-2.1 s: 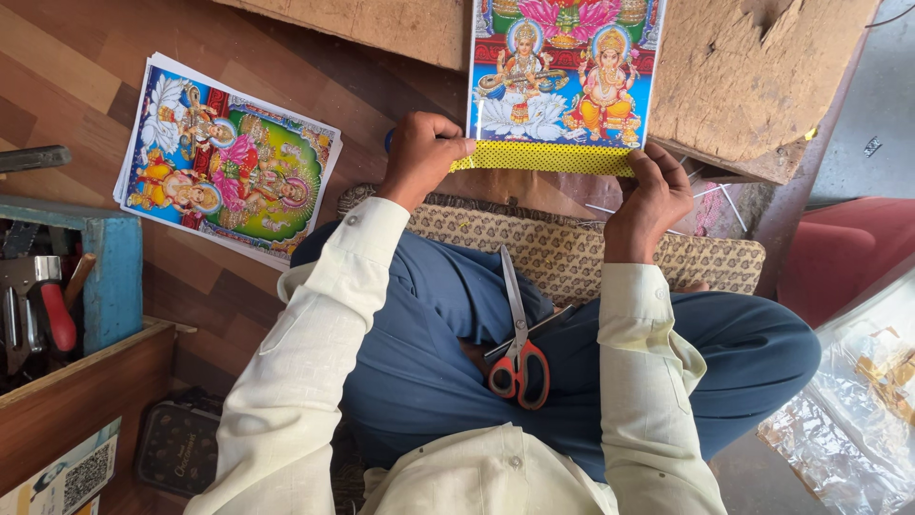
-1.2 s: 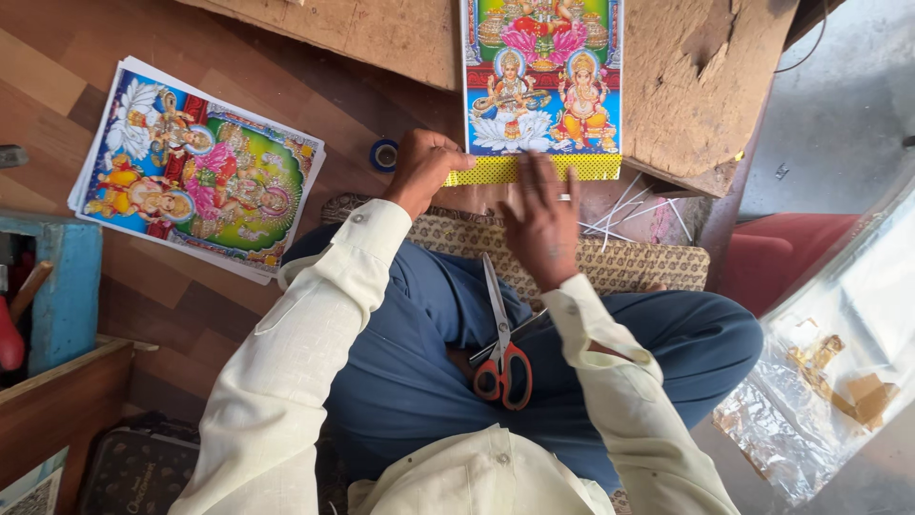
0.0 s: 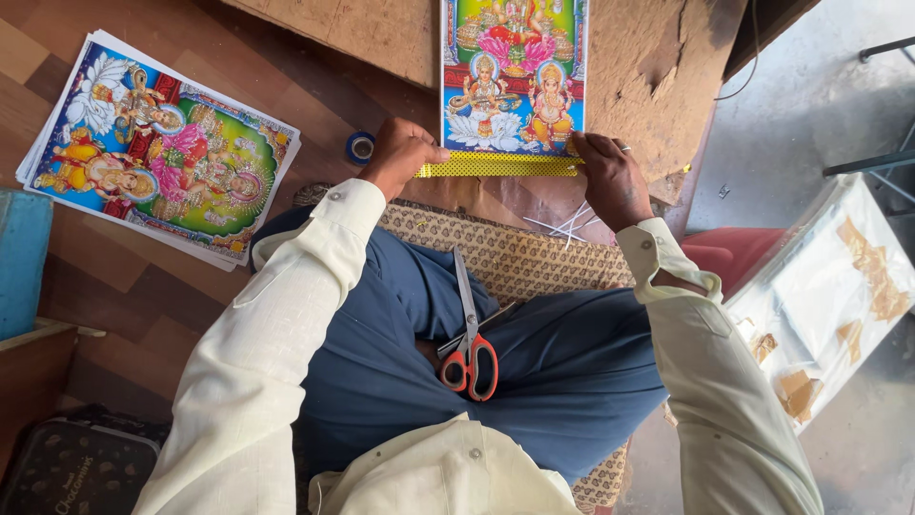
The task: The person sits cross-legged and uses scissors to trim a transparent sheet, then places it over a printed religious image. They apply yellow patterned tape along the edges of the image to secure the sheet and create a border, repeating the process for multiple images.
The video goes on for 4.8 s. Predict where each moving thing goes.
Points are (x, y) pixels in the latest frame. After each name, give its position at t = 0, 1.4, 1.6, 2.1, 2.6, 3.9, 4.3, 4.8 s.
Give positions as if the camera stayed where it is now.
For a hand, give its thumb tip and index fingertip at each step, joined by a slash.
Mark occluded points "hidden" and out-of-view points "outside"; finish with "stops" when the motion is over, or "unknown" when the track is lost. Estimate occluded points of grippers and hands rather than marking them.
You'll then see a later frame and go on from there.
board with colourful deity print: (513, 72) (517, 74) (517, 74) (517, 74) (517, 74) (630, 164) (693, 357) (726, 364)
orange-handled scissors: (469, 333) (463, 259) (458, 242) (457, 234) (455, 240) (499, 263) stops
yellow patterned tape roll: hidden hidden hidden (438, 172) (434, 171) (373, 30) stops
left hand: (447, 155)/(439, 154) (445, 153)/(441, 155) (445, 150)/(440, 149) (443, 152)/(441, 153) (440, 152)/(438, 154) (506, 75)/(483, 41) (661, 311)/(660, 301) (686, 330)/(686, 318)
right hand: (582, 167)/(575, 136) (469, 266)/(450, 279) (458, 252)/(438, 247) (451, 251)/(441, 233) (445, 262)/(444, 240) (662, 291)/(666, 257) (751, 459)/(741, 420) (804, 370)/outside

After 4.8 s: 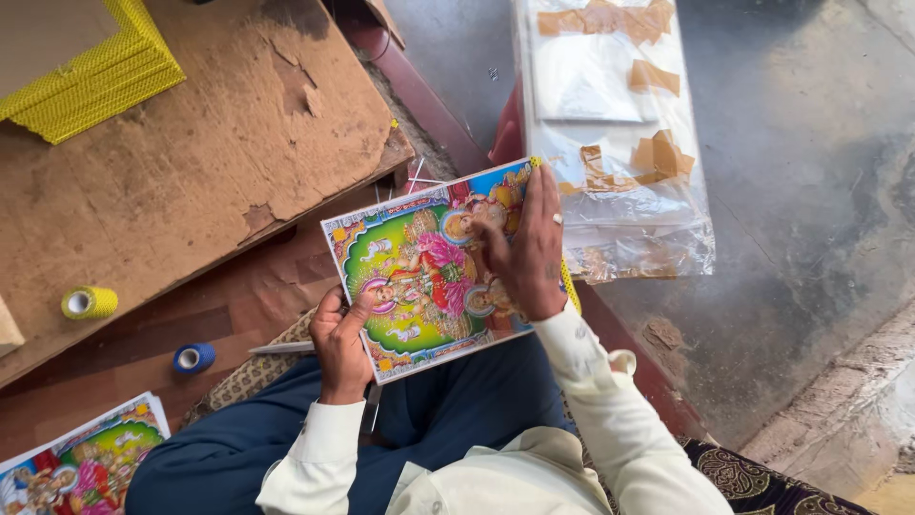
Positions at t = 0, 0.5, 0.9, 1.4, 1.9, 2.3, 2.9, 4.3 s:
board with colourful deity print: (446, 269) (442, 267) (441, 269) (443, 270) (418, 249) (402, 247) (371, 302) (357, 286)
left hand: (366, 293)/(369, 280) (363, 293)/(366, 285) (362, 295)/(365, 284) (359, 293)/(362, 285) (324, 286)/(331, 273) (351, 308)/(370, 298) (370, 349)/(407, 349) (336, 350)/(351, 343)
right hand: (480, 221)/(539, 164) (521, 289)/(563, 250) (491, 222)/(540, 162) (531, 255)/(530, 234) (544, 287)/(518, 279) (506, 370)/(473, 224) (402, 122)/(361, 127) (335, 112)/(309, 110)

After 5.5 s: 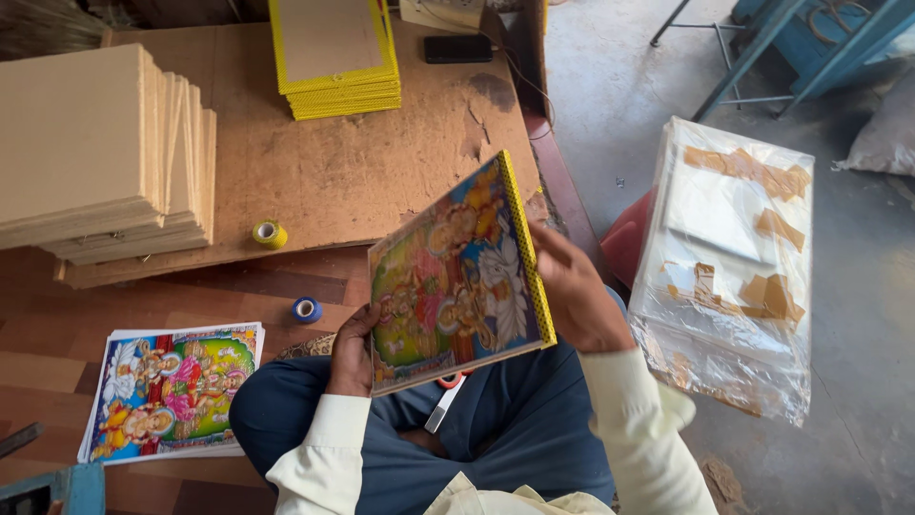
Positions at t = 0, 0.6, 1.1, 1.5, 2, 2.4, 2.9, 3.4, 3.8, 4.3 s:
board with colourful deity print: (455, 280) (391, 220) (389, 213) (374, 202) (373, 200) (371, 201) (373, 201) (373, 200) (371, 202) (361, 205)
left hand: (374, 306)/(388, 299) (371, 271)/(362, 268) (323, 267)/(321, 268) (335, 273)/(333, 267) (339, 274)/(336, 266) (337, 276)/(331, 267) (342, 272)/(339, 267) (343, 272)/(340, 267) (342, 268)/(348, 267) (356, 261)/(361, 260)
right hand: (543, 259)/(510, 219) (450, 269)/(443, 273) (431, 266)/(431, 273) (432, 235)/(428, 238) (434, 230)/(438, 222) (429, 232)/(439, 224) (430, 227)/(437, 221) (433, 230)/(439, 222) (429, 239)/(433, 230) (353, 250)/(362, 221)

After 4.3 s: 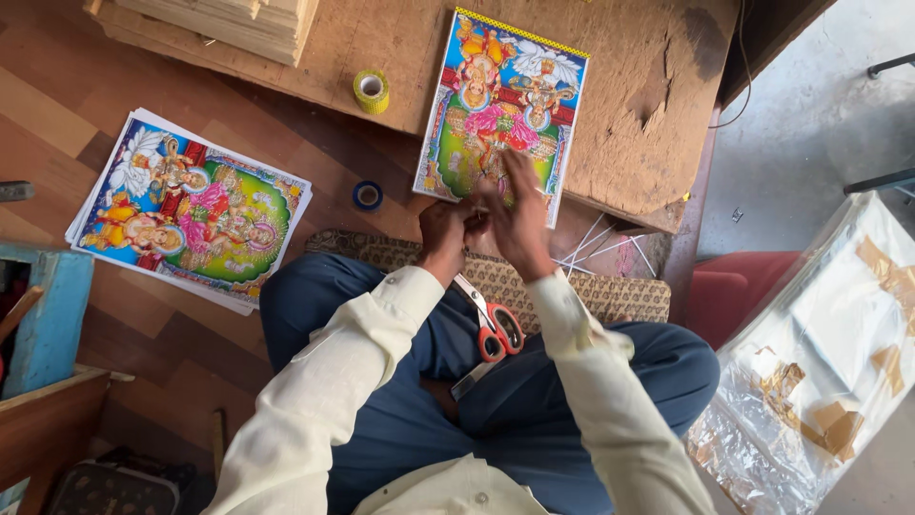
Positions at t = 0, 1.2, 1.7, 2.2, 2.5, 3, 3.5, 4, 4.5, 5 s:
board with colourful deity print: (500, 117) (497, 115) (516, 131) stops
orange-handled scissors: (488, 315) (488, 315) (488, 315) (477, 299) (475, 296) (482, 311) stops
yellow patterned tape roll: (372, 92) (372, 92) (372, 92) (370, 93) (372, 92) (500, 242) (500, 262) (487, 252) hidden hidden
left hand: (474, 195)/(479, 195) (473, 193)/(477, 191) (512, 262)/(513, 248) (387, 131)/(366, 99) (378, 118)/(374, 95) (501, 272)/(506, 253) (504, 292)/(502, 273) (506, 280)/(483, 269) (444, 215)/(406, 213) (453, 195)/(443, 191)
right hand: (486, 186)/(511, 153) (501, 238)/(562, 210) (527, 309)/(535, 290) (476, 318)/(486, 298) (480, 311)/(489, 290) (544, 279)/(541, 250) (527, 273)/(525, 269) (523, 257)/(524, 260) (576, 221)/(572, 229) (583, 215)/(578, 222)

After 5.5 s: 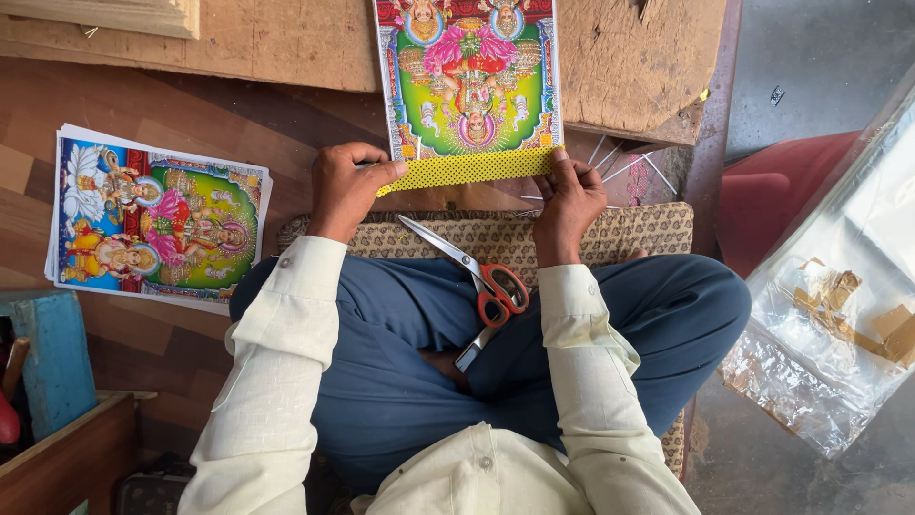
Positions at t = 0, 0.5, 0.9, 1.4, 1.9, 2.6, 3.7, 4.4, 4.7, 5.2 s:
orange-handled scissors: (478, 272) (478, 272) (478, 272) (478, 272) (478, 272) (478, 272) (472, 270) (468, 305) (445, 269) (442, 257)
left hand: (401, 167)/(391, 164) (396, 168)/(384, 164) (394, 166)/(387, 168) (394, 165)/(387, 166) (396, 166)/(388, 171) (392, 170)/(396, 170) (406, 178)/(404, 178) stops
right hand: (565, 154)/(562, 163) (559, 152)/(561, 167) (557, 152)/(558, 166) (558, 152)/(558, 167) (556, 154)/(570, 159) (559, 138)/(584, 122) (475, 329)/(473, 290) (445, 350)/(434, 328) (421, 308)/(412, 283) (417, 293)/(416, 262)

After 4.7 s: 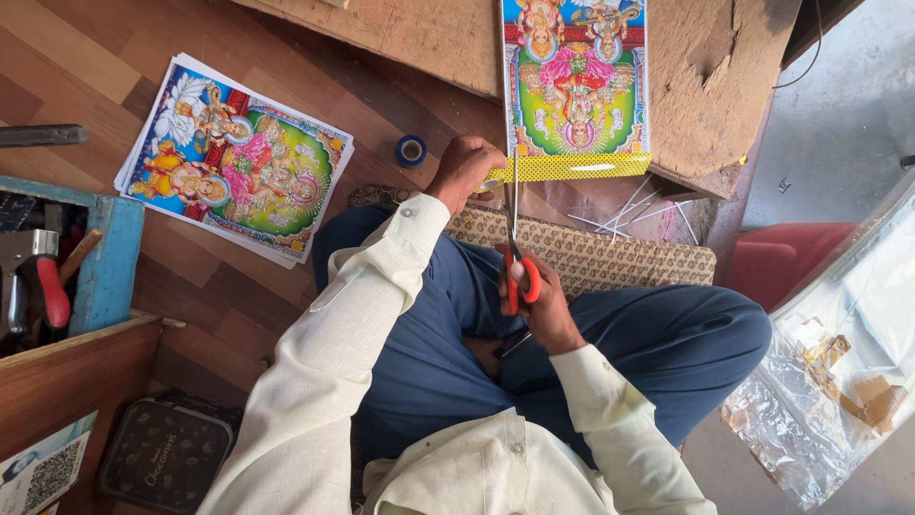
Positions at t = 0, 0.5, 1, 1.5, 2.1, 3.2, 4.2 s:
board with colourful deity print: (576, 74) (576, 74) (576, 74) (576, 74) (599, 68) (605, 172) (582, 198)
orange-handled scissors: (515, 250) (515, 238) (515, 239) (536, 253) (557, 286) stops
yellow patterned tape roll: (488, 180) (487, 180) (486, 179) (448, 39) (452, 34) (444, 66) (444, 66)
left hand: (504, 157)/(502, 160) (502, 157)/(502, 159) (501, 157)/(502, 160) (467, 54)/(449, 18) (474, 34)/(451, 7) (564, 145)/(555, 121) (532, 154)/(521, 168)
right hand: (518, 262)/(498, 248) (509, 253)/(502, 232) (506, 254)/(502, 232) (550, 292)/(553, 244) (551, 143)/(558, 132) (711, 198)/(716, 190) (703, 201)/(716, 190)

